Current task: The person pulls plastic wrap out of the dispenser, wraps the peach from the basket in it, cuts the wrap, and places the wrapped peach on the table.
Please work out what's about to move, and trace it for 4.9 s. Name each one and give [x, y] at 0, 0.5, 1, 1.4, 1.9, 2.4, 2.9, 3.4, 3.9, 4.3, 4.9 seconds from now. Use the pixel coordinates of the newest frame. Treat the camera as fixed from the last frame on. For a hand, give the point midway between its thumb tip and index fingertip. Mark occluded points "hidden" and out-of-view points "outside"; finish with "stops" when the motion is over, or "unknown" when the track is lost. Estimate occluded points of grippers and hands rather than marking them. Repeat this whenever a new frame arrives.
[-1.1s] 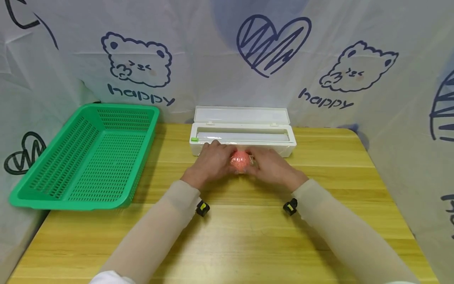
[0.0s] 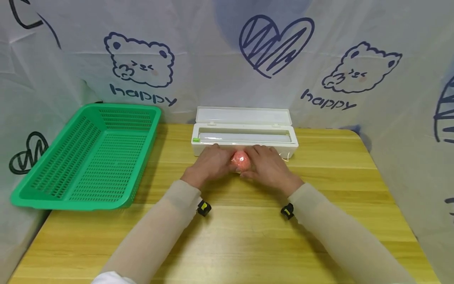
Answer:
clear plastic wrap sheet: [241, 159] [244, 157] [234, 161] [233, 158] [230, 157] [229, 157] [224, 157] stops
left hand: [236, 161] [236, 158] [226, 159] [209, 147] [200, 139] stops
right hand: [240, 161] [240, 160] [241, 163] [240, 159] [233, 154] [232, 156] [230, 152] [207, 139] [195, 140] [197, 140] [202, 141]

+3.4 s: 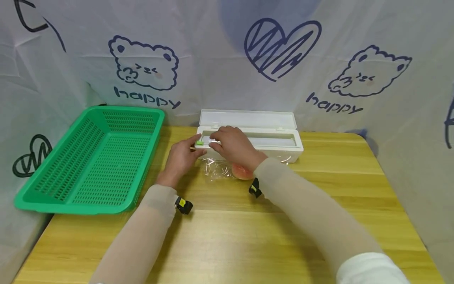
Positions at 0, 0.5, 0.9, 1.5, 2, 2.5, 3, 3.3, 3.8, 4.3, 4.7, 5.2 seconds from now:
pink and yellow peach: [243, 170] [243, 170] [243, 170] [243, 170] [243, 170] [243, 170] [243, 170] [243, 170] [243, 169] [243, 175] [244, 182] [242, 180]
clear plastic wrap sheet: [232, 168] [232, 168] [232, 168] [232, 168] [232, 168] [232, 168] [232, 168] [232, 168] [242, 170] [242, 177] [249, 184] [246, 182]
small green slide cutter: [199, 143] [198, 144] [199, 144] [206, 143] [231, 144] [273, 145] [298, 148] stops
left hand: [203, 142] [203, 142] [203, 141] [202, 142] [202, 142] [203, 142] [203, 142] [203, 142] [202, 142] [209, 145] [239, 180] [239, 177]
right hand: [210, 142] [198, 143] [200, 144] [205, 144] [228, 145] [267, 146] [293, 148] [285, 144] [241, 169] [241, 173] [240, 179] [238, 175]

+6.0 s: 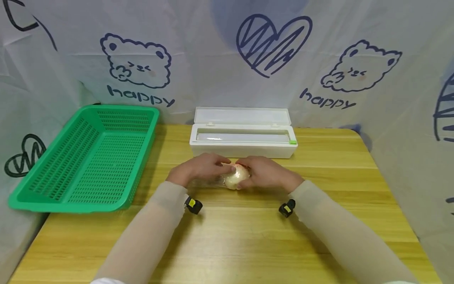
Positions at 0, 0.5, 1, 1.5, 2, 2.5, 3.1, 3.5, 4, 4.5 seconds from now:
pink and yellow peach: [237, 177] [237, 178] [237, 178] [237, 178] [239, 174] [235, 162] [227, 171] [233, 179] [236, 188] [237, 196]
clear plastic wrap sheet: [232, 177] [224, 176] [224, 176] [224, 177] [229, 170] [228, 154] [227, 171] [233, 179] [237, 187] [238, 195]
left hand: [231, 167] [201, 158] [197, 169] [194, 167] [197, 167] [225, 163] [226, 166] [232, 172] [233, 183] [236, 192]
right hand: [233, 176] [235, 175] [234, 175] [235, 176] [238, 171] [237, 164] [238, 162] [238, 149] [237, 146] [240, 147]

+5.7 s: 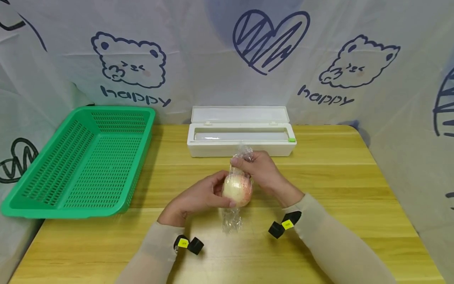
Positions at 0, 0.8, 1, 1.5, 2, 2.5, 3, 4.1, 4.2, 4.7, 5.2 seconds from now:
pink and yellow peach: [237, 189] [238, 187] [237, 187] [237, 187] [226, 168] [226, 168] [224, 169] [227, 172] [228, 170] [227, 175] [230, 177]
clear plastic wrap sheet: [237, 189] [238, 186] [237, 187] [237, 187] [229, 177] stops
left hand: [235, 188] [232, 186] [231, 184] [233, 184] [222, 169] [221, 166] [220, 166] [224, 168] [225, 167] [222, 165] [225, 168]
right hand: [230, 162] [232, 166] [231, 167] [230, 167] [233, 151] [230, 161] [225, 171] [232, 158] stops

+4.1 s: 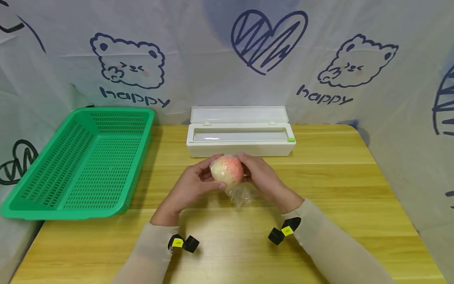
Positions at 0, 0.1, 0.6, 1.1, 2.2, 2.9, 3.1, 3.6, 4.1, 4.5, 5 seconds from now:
pink and yellow peach: [227, 172] [227, 170] [226, 175] [229, 177] [229, 171] [225, 178] [220, 175] [215, 176] [216, 180] [215, 178] [222, 185]
clear plastic wrap sheet: [231, 180] [231, 178] [229, 180] [230, 180] [233, 179] [237, 182] [234, 175] [230, 171] [231, 170] [230, 169] [234, 171]
left hand: [224, 168] [224, 167] [222, 165] [225, 168] [222, 167] [226, 173] [219, 170] [218, 172] [218, 175] [216, 173] [222, 181]
right hand: [232, 158] [231, 158] [230, 159] [229, 158] [233, 156] [233, 149] [250, 142] [257, 153] [262, 146] [262, 150] [262, 142]

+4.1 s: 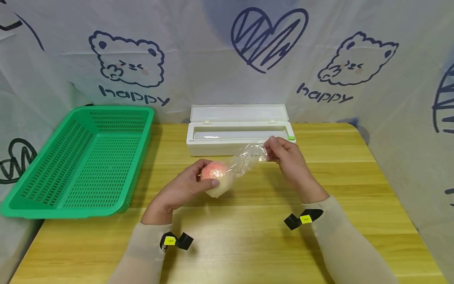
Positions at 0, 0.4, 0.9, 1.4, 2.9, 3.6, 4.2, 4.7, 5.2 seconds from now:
pink and yellow peach: [216, 178] [215, 177] [222, 183] [228, 190] [240, 184] [239, 182] [231, 170] [229, 166] [232, 169]
clear plastic wrap sheet: [231, 169] [230, 167] [235, 170] [236, 179] [240, 182] [240, 181] [232, 170] [229, 166] [232, 169]
left hand: [218, 174] [216, 171] [222, 179] [229, 185] [235, 183] [236, 183] [229, 169] stops
right hand: [262, 145] [262, 148] [262, 141] [248, 149] [233, 168] [228, 168] [239, 150] [236, 150] [234, 146]

